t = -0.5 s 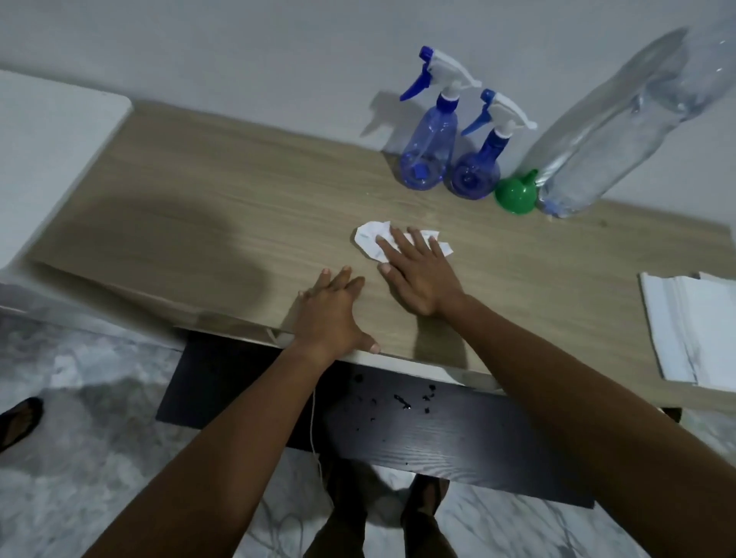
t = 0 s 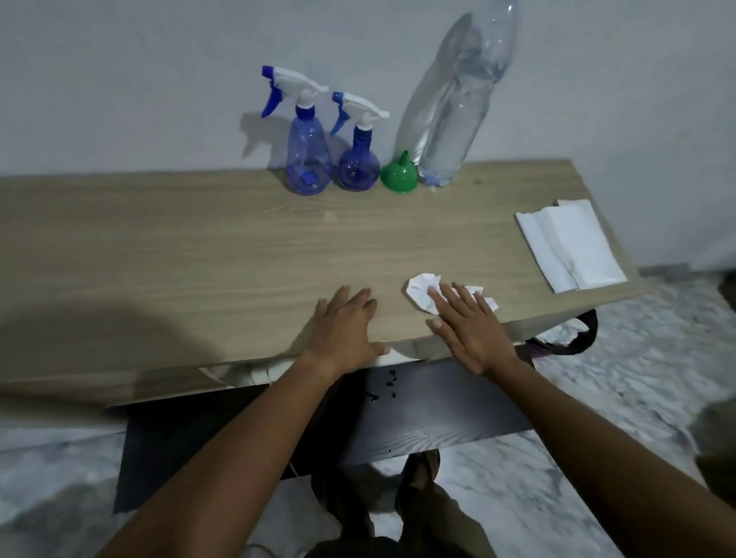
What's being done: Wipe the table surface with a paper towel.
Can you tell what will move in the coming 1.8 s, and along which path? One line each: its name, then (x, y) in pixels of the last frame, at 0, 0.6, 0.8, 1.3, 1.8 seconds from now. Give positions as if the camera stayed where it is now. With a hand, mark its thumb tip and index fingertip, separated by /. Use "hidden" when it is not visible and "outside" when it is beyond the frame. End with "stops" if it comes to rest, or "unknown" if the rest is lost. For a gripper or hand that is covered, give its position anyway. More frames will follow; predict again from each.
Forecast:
crumpled white paper towel: (443, 295) (501, 310) (605, 288) (703, 268) (639, 270)
left hand: (389, 347)/(377, 297) (439, 330)/(432, 310) (525, 307)/(516, 286) (661, 286)/(632, 233) (648, 290)/(615, 249)
right hand: (438, 319)/(434, 289) (527, 328)/(508, 312) (599, 277)/(592, 287) (715, 279)/(705, 266) (650, 275)/(640, 265)

